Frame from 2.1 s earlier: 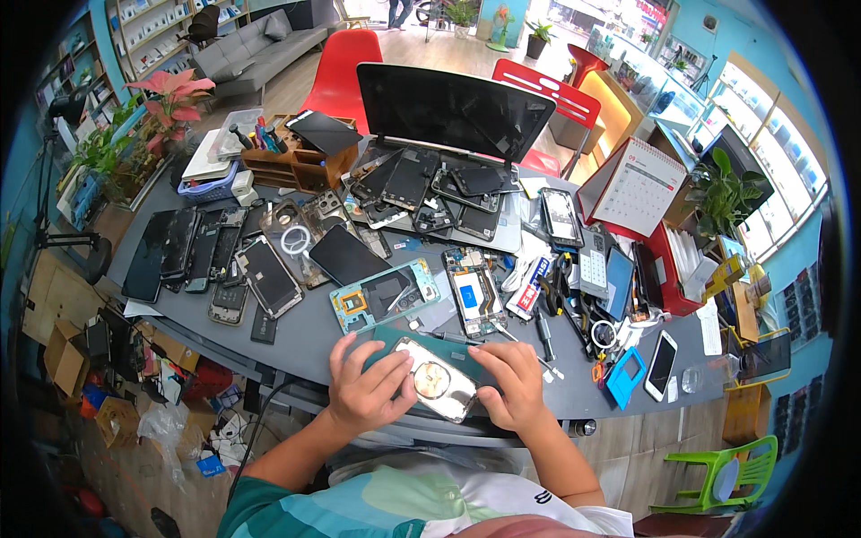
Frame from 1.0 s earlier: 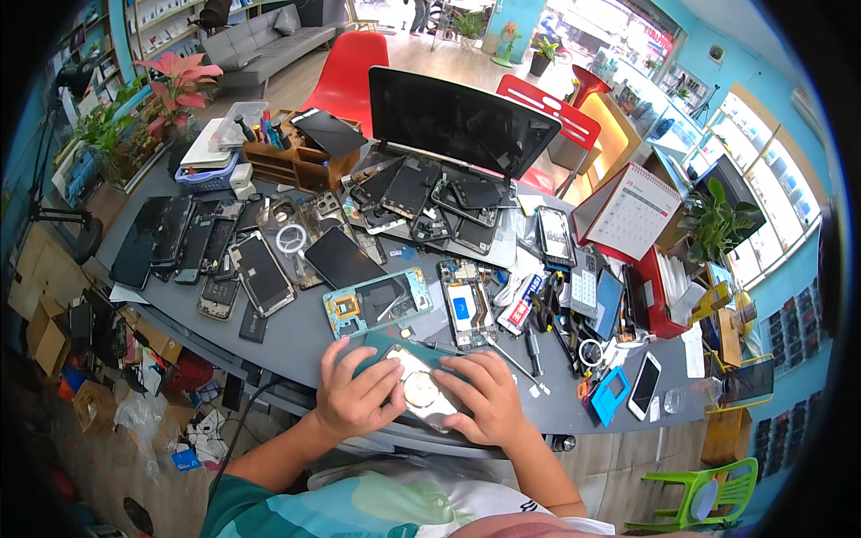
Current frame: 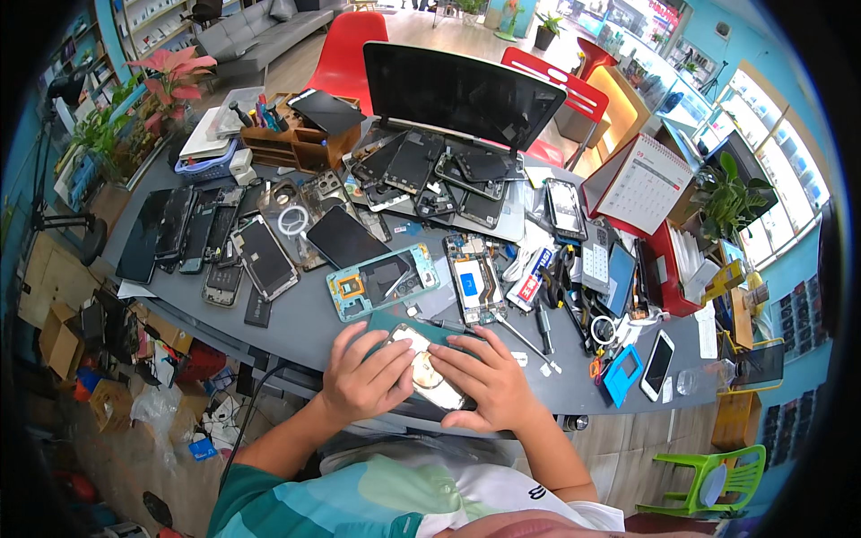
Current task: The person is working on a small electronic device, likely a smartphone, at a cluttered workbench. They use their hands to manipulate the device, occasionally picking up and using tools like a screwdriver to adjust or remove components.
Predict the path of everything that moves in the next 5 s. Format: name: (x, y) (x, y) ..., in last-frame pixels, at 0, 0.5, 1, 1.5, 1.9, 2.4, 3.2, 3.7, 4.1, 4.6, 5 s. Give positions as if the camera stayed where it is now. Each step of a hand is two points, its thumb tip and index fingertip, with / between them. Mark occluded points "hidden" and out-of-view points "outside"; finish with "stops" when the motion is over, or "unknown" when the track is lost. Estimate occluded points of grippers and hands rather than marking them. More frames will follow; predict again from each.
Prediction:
left hand: (403, 368)/(410, 353) (401, 371)/(415, 352) (397, 367)/(414, 349) (391, 364)/(404, 346) (388, 364)/(405, 343) (387, 366)/(399, 346) (396, 363)/(401, 352) (394, 364)/(399, 358) (390, 362)/(394, 336) (403, 378)/(401, 350) (397, 382)/(398, 355)
right hand: (432, 424)/(436, 358) (434, 423)/(439, 359) (432, 422)/(435, 359) (421, 429)/(421, 347) (427, 427)/(435, 347) (407, 420)/(413, 340) (408, 419)/(414, 342) (412, 426)/(424, 347) (405, 426)/(413, 348) (407, 425)/(421, 349) (408, 430)/(418, 353)

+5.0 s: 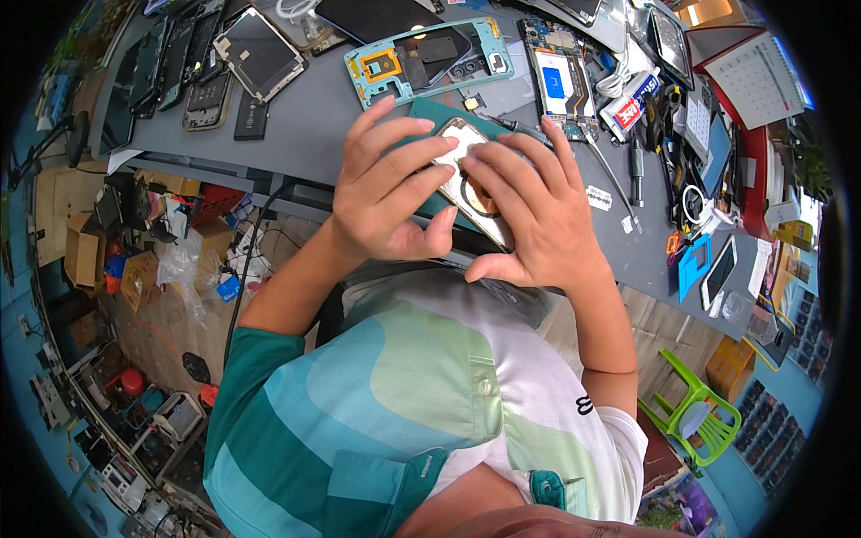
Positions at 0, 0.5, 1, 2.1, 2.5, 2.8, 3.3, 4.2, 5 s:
left hand: (442, 204)/(447, 166) (442, 187)/(445, 152) (445, 187)/(446, 154) (436, 184)/(447, 156) (430, 185)/(444, 162) (430, 189)/(440, 169) (436, 191)/(456, 170) (441, 190)/(454, 161) (446, 159)/(441, 145)
right hand: (451, 275)/(475, 166) (450, 280)/(475, 167) (450, 284)/(478, 171) (445, 276)/(462, 180) (445, 276)/(459, 176) (451, 272)/(472, 163) (453, 269)/(476, 159) stops

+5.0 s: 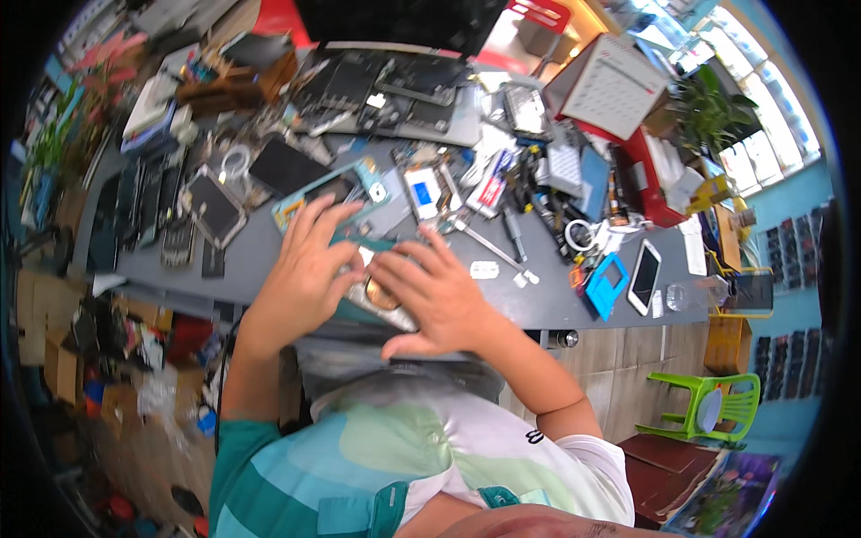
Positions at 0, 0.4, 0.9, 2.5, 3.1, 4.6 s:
left hand: (357, 276)/(350, 266) (361, 275)/(354, 266) (356, 273)/(355, 266) (381, 280)/(383, 273) (378, 272)/(388, 262) (371, 312)/(378, 288)
right hand: (378, 355)/(379, 265) (376, 351)/(377, 264) (374, 354)/(375, 264) (369, 350)/(374, 276) (374, 350)/(375, 269) (372, 313)/(376, 250)

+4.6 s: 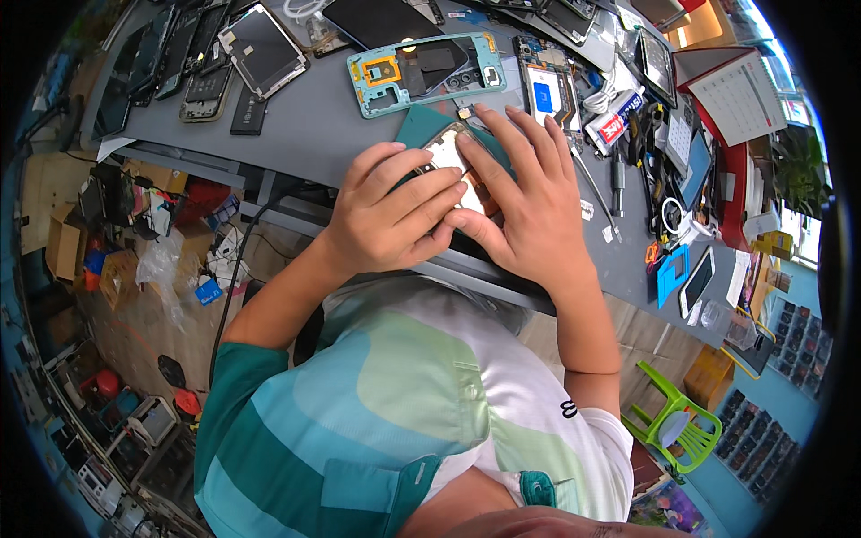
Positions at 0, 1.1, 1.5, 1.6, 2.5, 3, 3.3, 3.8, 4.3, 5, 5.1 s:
right hand: (445, 217)/(469, 143) (427, 256)/(471, 149) (426, 268)/(469, 149) (428, 274)/(471, 152) (427, 271)/(471, 154) (426, 263)/(460, 144) (426, 261)/(457, 141) (431, 261)/(456, 143) (427, 260)/(454, 141) (426, 256)/(452, 139) (433, 265)/(460, 147)

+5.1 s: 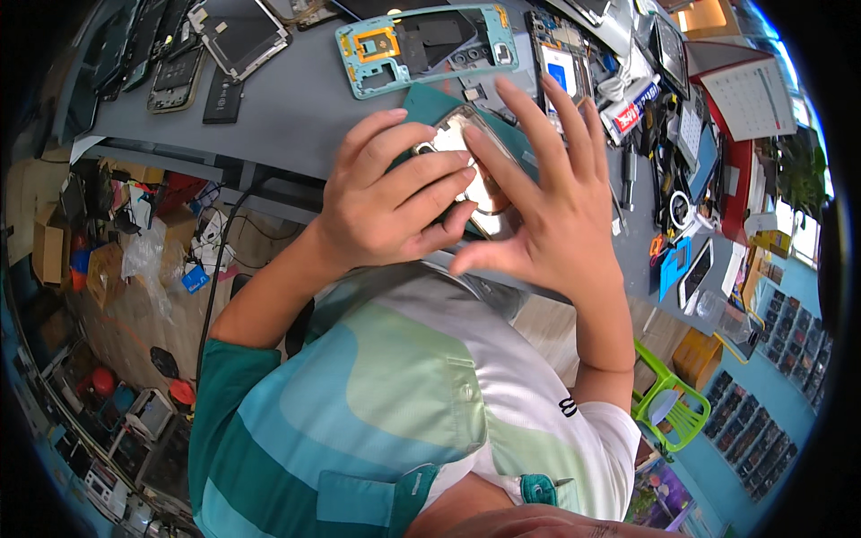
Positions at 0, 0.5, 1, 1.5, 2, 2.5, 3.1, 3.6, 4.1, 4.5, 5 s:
right hand: (437, 263)/(468, 133) (422, 255)/(456, 125) (433, 264)/(466, 134) (414, 262)/(452, 131) (428, 274)/(459, 144) (422, 251)/(459, 124) (439, 251)/(478, 130) (430, 247)/(474, 120) (435, 234)/(479, 118) (440, 240)/(474, 120) (445, 236)/(483, 121)

